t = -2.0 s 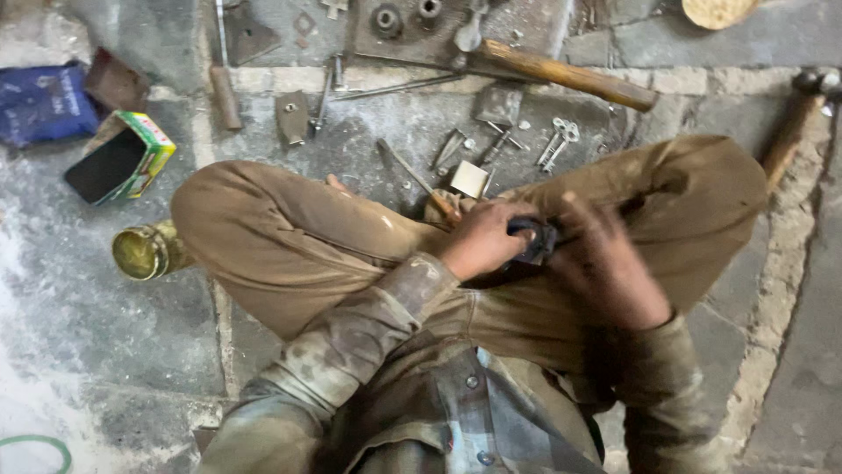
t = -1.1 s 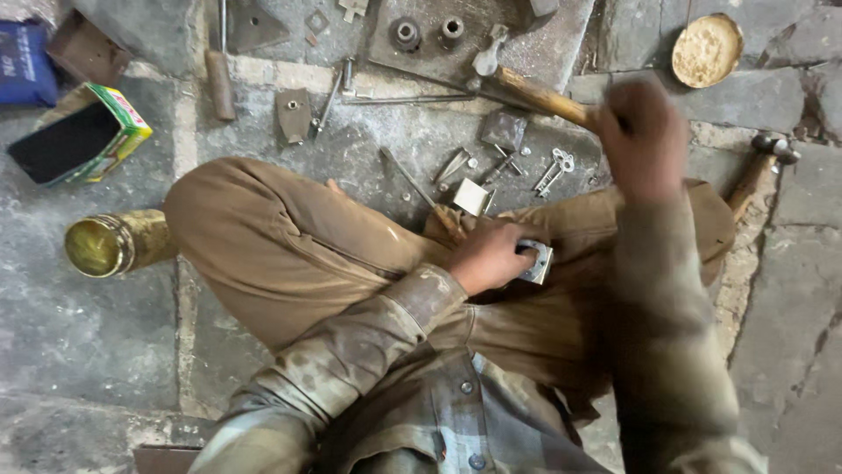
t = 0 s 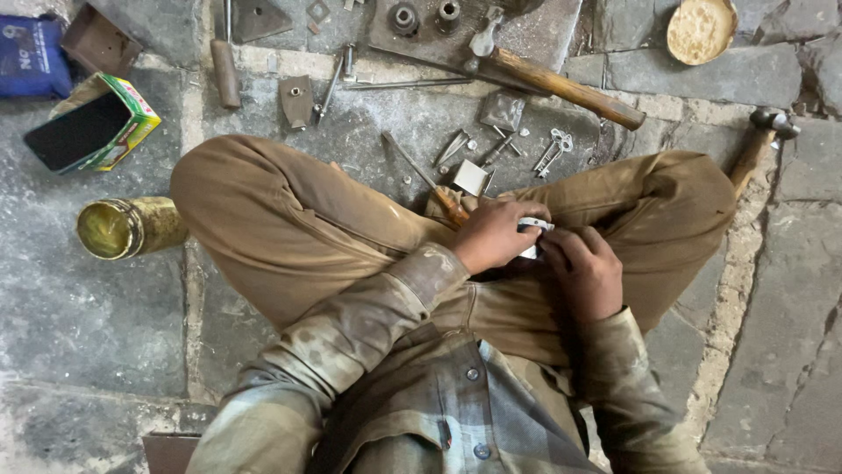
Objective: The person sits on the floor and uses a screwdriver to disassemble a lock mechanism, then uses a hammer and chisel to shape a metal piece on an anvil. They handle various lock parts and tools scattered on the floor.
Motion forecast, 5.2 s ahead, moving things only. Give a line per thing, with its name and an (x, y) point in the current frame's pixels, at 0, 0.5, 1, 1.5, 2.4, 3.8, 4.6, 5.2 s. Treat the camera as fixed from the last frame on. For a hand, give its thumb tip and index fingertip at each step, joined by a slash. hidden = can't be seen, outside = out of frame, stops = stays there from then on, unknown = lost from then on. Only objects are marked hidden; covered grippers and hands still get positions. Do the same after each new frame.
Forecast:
dark blue lock body: (531, 236) (534, 237) (535, 236) (536, 233) (532, 234) (534, 235) (536, 231) (547, 220)
left hand: (538, 231)/(544, 215) (538, 228)/(545, 215) (539, 230)/(546, 218) (535, 227)/(542, 212) (535, 227)/(541, 215) (535, 227)/(536, 203) (538, 230)/(533, 200) (482, 161)/(462, 138)
right hand: (546, 243)/(551, 234) (549, 247)/(555, 239) (544, 243)/(555, 238) (533, 256)/(550, 233) (546, 245)/(551, 235) (541, 240)/(554, 242) (539, 247)/(555, 243) (539, 248)/(567, 201)

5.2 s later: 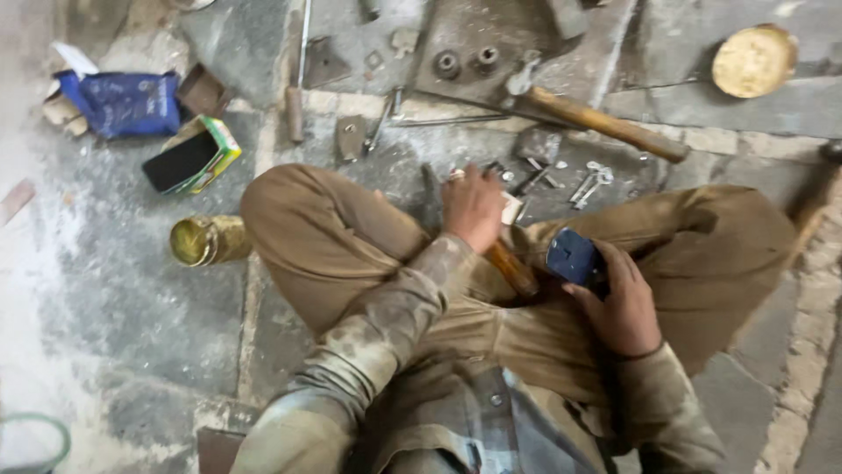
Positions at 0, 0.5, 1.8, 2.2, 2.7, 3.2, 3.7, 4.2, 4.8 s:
dark blue lock body: (575, 258) (604, 262) (568, 269) (578, 280) (572, 275) (573, 269) (569, 269) (563, 272) (547, 265)
bent silver metal lock plate: (508, 208) (511, 207) (534, 267) (548, 279) (546, 278) (551, 282) (549, 285) (543, 280) (525, 265)
left hand: (516, 200)/(498, 179) (518, 212)/(528, 184) (546, 255)/(546, 253) (549, 260)/(551, 261) (549, 258)/(552, 257) (555, 259)/(558, 260) (558, 259)/(558, 264) (557, 255)/(558, 260) (545, 246)/(551, 250)
right hand: (567, 285)/(595, 241) (590, 286)/(630, 241) (570, 311)/(592, 249) (587, 86)/(570, 79) (561, 92)/(559, 87) (559, 276)/(563, 265) (550, 277)/(552, 273) (564, 288)/(550, 273) (547, 273)/(564, 268)

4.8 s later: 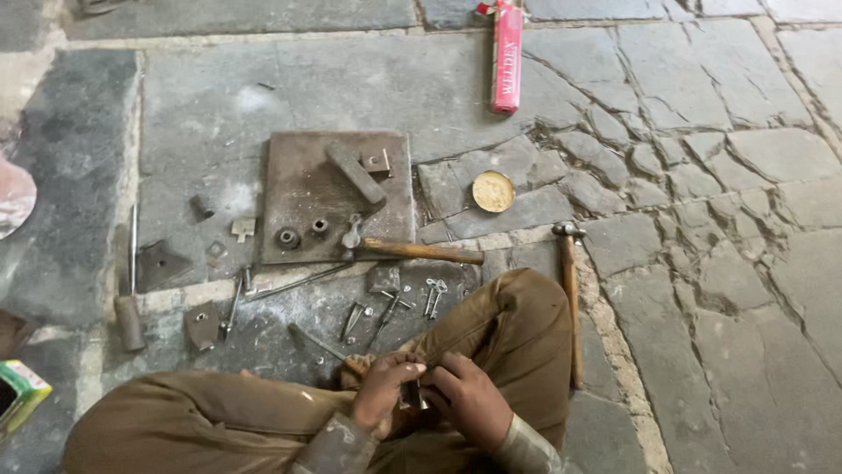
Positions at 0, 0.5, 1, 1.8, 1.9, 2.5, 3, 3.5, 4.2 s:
bent silver metal lock plate: (410, 395) (412, 394) (418, 406) stops
right hand: (424, 396)/(435, 385) (429, 393)/(434, 384) (428, 401)/(431, 385) (420, 413)/(432, 387) (426, 402)/(429, 390) stops

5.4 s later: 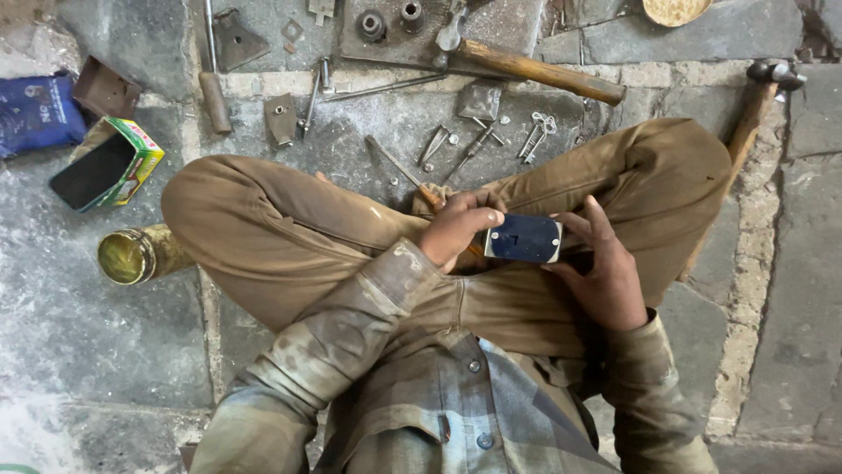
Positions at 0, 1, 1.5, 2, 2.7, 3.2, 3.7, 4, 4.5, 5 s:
dark blue lock body: (525, 238) (205, 249) (209, 244) (211, 243) (206, 240) (208, 246) (212, 245) (218, 248) (224, 251) (226, 250)
bent silver metal lock plate: (485, 242) (157, 215) (168, 212) (172, 209) (166, 209) (165, 216) (168, 214) (172, 213) (181, 217) (184, 219)
orange-handled screwdriver: (420, 187) (436, 184) (390, 228) (369, 255) (372, 243) (373, 247) (377, 251) (384, 248) (374, 254) (364, 258)
left hand: (504, 213)/(506, 213) (216, 242)/(179, 231) (223, 234)/(191, 236) (224, 234)/(191, 234) (223, 235)/(191, 233) (222, 238)/(192, 237) (222, 238)/(202, 244) (228, 241)/(203, 244) (233, 241)/(209, 247) (235, 241)/(213, 240)
right hand: (545, 265)/(591, 196) (477, 228)/(467, 182) (458, 274)/(441, 239) (445, 288)/(422, 256) (443, 258)/(434, 242) (422, 246)/(421, 244) (410, 259)/(398, 248) (422, 264)/(414, 247) (384, 260)/(384, 253) (364, 258)/(377, 281)

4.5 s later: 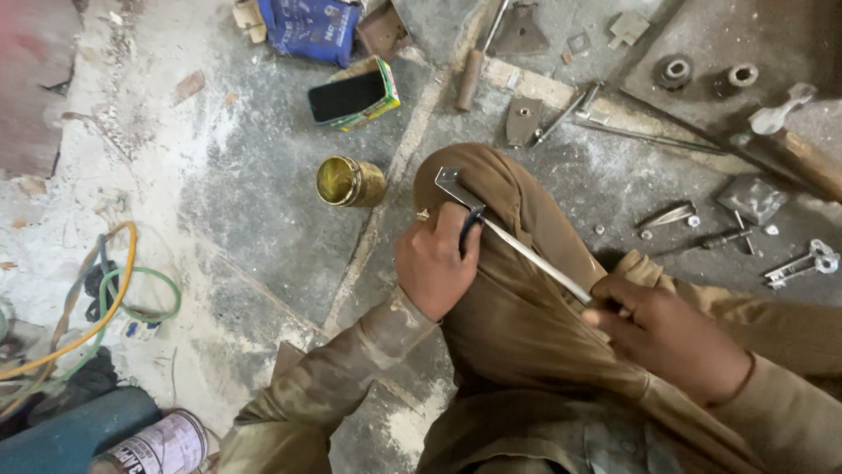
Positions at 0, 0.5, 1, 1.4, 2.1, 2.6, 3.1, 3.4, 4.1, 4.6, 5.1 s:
dark blue lock body: (468, 230) (468, 230) (466, 223) (464, 218) (464, 219) (463, 218) (467, 215) (423, 217) (462, 249) (470, 222) (465, 217)
bent silver metal lock plate: (451, 186) (450, 187) (446, 181) (448, 179) (451, 178) (446, 180) (449, 176) (424, 169) (487, 244) (452, 182) (454, 177)
orange-handled screwdriver: (587, 300) (573, 298) (686, 284) (575, 311) (573, 298) (583, 296) (576, 296) (616, 286) (645, 283) (609, 311) (578, 298)
left hand: (478, 225)/(461, 222) (478, 225)/(465, 217) (480, 218)/(454, 213) (483, 213)/(452, 210) (473, 218)/(456, 207) (472, 219)/(458, 214) (475, 220)/(460, 208) (436, 211)/(412, 189) (454, 266)/(468, 236) (478, 222)/(459, 207) (475, 219)/(457, 205)
right hand: (594, 311)/(592, 303) (570, 296)/(571, 326) (673, 346)/(677, 310) (624, 388)/(632, 348) (638, 383)/(628, 323) (661, 410)/(637, 330) (664, 355)/(633, 335) (686, 369)/(662, 320) (687, 370)/(685, 325) (651, 390)/(662, 344) (633, 373)/(627, 334)

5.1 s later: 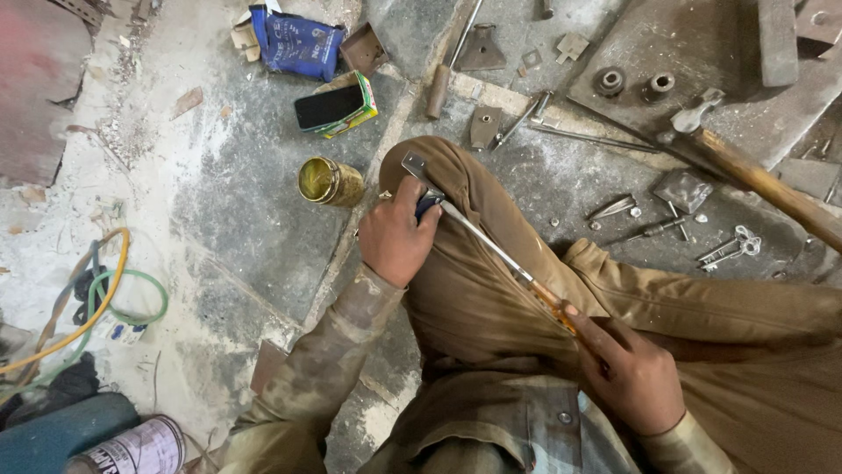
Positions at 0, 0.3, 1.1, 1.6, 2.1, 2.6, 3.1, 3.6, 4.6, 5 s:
right hand: (580, 349)/(572, 312) (579, 347)/(568, 309) (579, 344)/(564, 306) (579, 354)/(574, 319) (581, 336)/(563, 295) (562, 364)/(558, 298) (569, 341)/(567, 313) (568, 340)/(562, 313) (587, 328)/(576, 306) (586, 345)/(572, 316)

